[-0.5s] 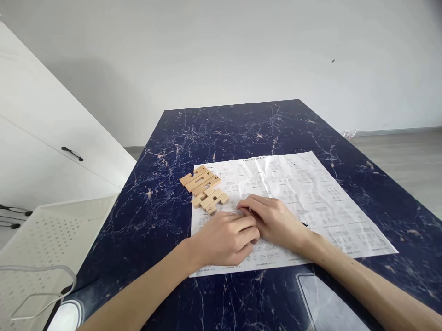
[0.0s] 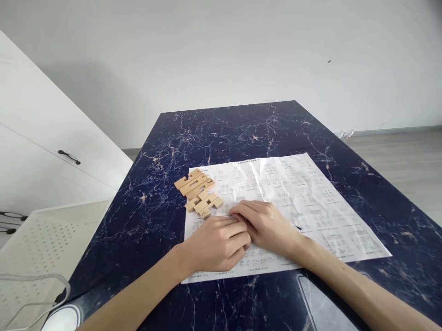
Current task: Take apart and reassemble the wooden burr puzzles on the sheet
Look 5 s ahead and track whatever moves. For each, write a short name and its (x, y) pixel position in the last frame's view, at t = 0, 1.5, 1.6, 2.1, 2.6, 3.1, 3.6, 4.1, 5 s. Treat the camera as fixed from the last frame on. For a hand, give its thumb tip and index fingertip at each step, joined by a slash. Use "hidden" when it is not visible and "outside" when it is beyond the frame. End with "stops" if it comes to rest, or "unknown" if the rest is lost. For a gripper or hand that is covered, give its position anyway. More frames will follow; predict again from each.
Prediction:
left hand: (244, 240)/(243, 249) (236, 239)/(234, 251) (236, 239)/(235, 251) (237, 238)/(235, 251) (237, 239)/(234, 252) (237, 239)/(235, 250) (239, 239)/(234, 250) (223, 213)/(226, 226) (218, 199)/(216, 204)

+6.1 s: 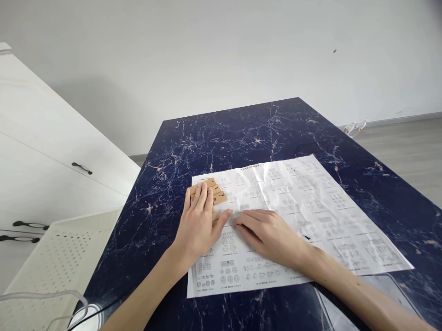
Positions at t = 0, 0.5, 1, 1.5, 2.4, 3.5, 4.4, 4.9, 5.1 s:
flat wooden slat with side notch: (202, 186) (225, 192) (232, 188) (236, 187) (236, 189) (236, 189) (235, 195) (235, 200) (236, 200)
flat wooden slat with closed slot: (213, 190) (223, 195) (233, 199) (235, 197) (235, 199) (235, 199) (236, 216) stops
flat wooden slat with dark mark: (219, 199) (242, 213) (239, 212) (236, 208) (238, 211) (238, 211) (239, 227) stops
bunch of small pale notched wooden blocks: (215, 217) (227, 235) (224, 225) (203, 204) (189, 206) hidden (188, 210) stops
left hand: (230, 212)/(213, 188) (242, 236)/(245, 200) (230, 222)/(235, 192) (207, 201)/(205, 185) (224, 209)/(231, 196) (202, 199)/(210, 187) (225, 210)/(231, 204) (227, 210)/(230, 203) (231, 213)/(231, 210)
right hand: (239, 224)/(236, 232) (244, 219)/(233, 202) (240, 218)/(233, 191) (243, 215)/(237, 192) (244, 216)/(237, 196) (244, 216)/(236, 197) (249, 231)/(232, 211) (252, 226)/(238, 211) (250, 225)/(239, 217)

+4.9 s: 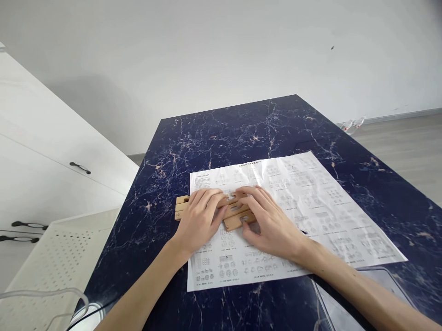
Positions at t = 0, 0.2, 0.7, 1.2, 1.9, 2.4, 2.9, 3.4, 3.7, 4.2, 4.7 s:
flat wooden slat with side notch: (232, 197) (233, 196) (244, 193) stops
flat wooden slat with closed slot: (235, 210) (235, 209) (233, 214) (233, 211) (238, 212) (240, 214) (222, 192) (228, 192) stops
flat wooden slat with dark mark: (238, 221) (238, 220) (238, 229) (239, 232) (260, 190) (260, 190) (250, 195) (244, 207) stops
left hand: (225, 207)/(228, 199) (228, 209)/(229, 206) (231, 213)/(231, 207) (232, 214)/(237, 205) (237, 219)/(236, 210) (236, 220)/(235, 217) (220, 200)/(223, 199) (222, 204)/(227, 195) (224, 207)/(228, 194) stops
right hand: (249, 222)/(235, 207) (248, 221)/(237, 213) (244, 231)/(235, 224) (250, 232)/(246, 236) (258, 192)/(264, 205) (264, 184)/(261, 201) (253, 194)/(259, 211) (243, 204)/(245, 219) (243, 203)/(249, 220) (243, 203)/(252, 221) (244, 203)/(254, 222)

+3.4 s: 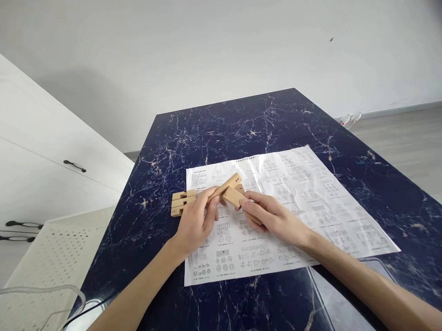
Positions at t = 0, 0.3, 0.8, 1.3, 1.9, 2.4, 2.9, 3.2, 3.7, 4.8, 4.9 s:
flat wooden slat with closed slot: (224, 188) (225, 188) (225, 188) (225, 189) (226, 190) (227, 190) (228, 191) (229, 190) (230, 191) stops
left hand: (217, 200)/(223, 190) (220, 203)/(224, 189) (221, 204)/(225, 188) (222, 206)/(224, 189) (224, 206)/(226, 190) (224, 207)/(227, 190) (223, 207)/(228, 190) (226, 209)/(229, 191) (226, 208)/(230, 192) (227, 210)/(233, 190) (227, 210)/(234, 189)
right hand: (239, 199)/(241, 215) (239, 198)/(245, 215) (239, 198)/(248, 216) (239, 199)/(250, 217) (239, 199)/(251, 217) (240, 199)/(247, 217) (240, 200)/(250, 217) (239, 200)/(250, 216) (240, 201)/(251, 216) stops

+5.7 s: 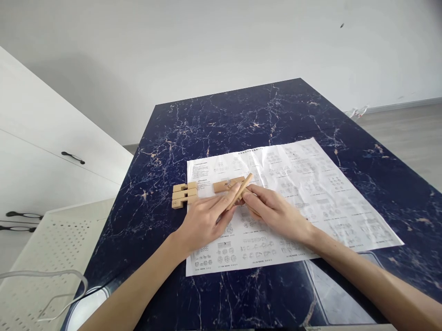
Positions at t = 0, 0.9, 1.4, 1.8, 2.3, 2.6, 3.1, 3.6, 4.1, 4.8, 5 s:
flat wooden slat with side notch: (228, 185) (228, 185) (228, 185) (228, 185) (228, 185) (228, 185) (228, 185) (228, 185) (235, 183) (243, 193) (243, 193)
flat wooden slat with closed slot: (240, 190) (242, 191) (242, 192) (241, 195) (241, 217) (239, 219) (239, 218) (230, 213) (207, 187) stops
flat wooden slat with dark mark: (245, 199) (248, 202) (250, 203) (250, 199) (248, 217) (247, 218) (247, 217) (243, 217) (221, 193) stops
left hand: (233, 206)/(243, 183) (234, 210)/(245, 187) (237, 209)/(246, 187) (229, 213)/(225, 181) (228, 219)/(245, 193) (232, 220)/(246, 197) (233, 218)/(245, 197) (225, 200)/(241, 202) (199, 176)/(225, 188) stops
right hand: (242, 192)/(251, 209) (244, 185)/(261, 208) (245, 184)/(261, 208) (245, 183)/(256, 212) (239, 196)/(249, 230) (238, 198)/(247, 234) (238, 196)/(251, 233) (238, 194)/(240, 236) (245, 190)/(240, 189) (240, 197)/(238, 194) (240, 197)/(238, 198)

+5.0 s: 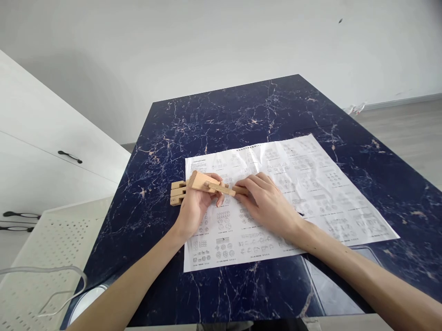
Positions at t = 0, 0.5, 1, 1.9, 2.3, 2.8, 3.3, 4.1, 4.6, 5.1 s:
flat wooden slat with side notch: (240, 189) (242, 169) (238, 211) (231, 220) (231, 219) (230, 215) stops
flat wooden slat with closed slot: (204, 182) (213, 193) (226, 201) (232, 209) (232, 210) (232, 217) (234, 216) (239, 200) (240, 200) (239, 197)
flat wooden slat with dark mark: (218, 188) (226, 203) (240, 228) (239, 233) (240, 232) (235, 226) (236, 226) (251, 223) (251, 222) (250, 217)
left hand: (199, 171)/(222, 186) (210, 179)/(228, 194) (222, 190)/(235, 202) (229, 194)/(242, 210) (228, 194)/(242, 211) (217, 188)/(247, 215) (197, 183)/(242, 209) (227, 195)/(230, 211) (222, 192)/(222, 209) (221, 187)/(229, 203)
right hand: (238, 193)/(236, 194) (255, 165)/(258, 188) (250, 191)/(242, 198) (242, 212)/(245, 211) (240, 213)/(243, 211) (238, 208)/(241, 208) (237, 203)/(239, 203) (237, 193)/(243, 206) (241, 196)/(246, 208) (244, 188)/(256, 204)

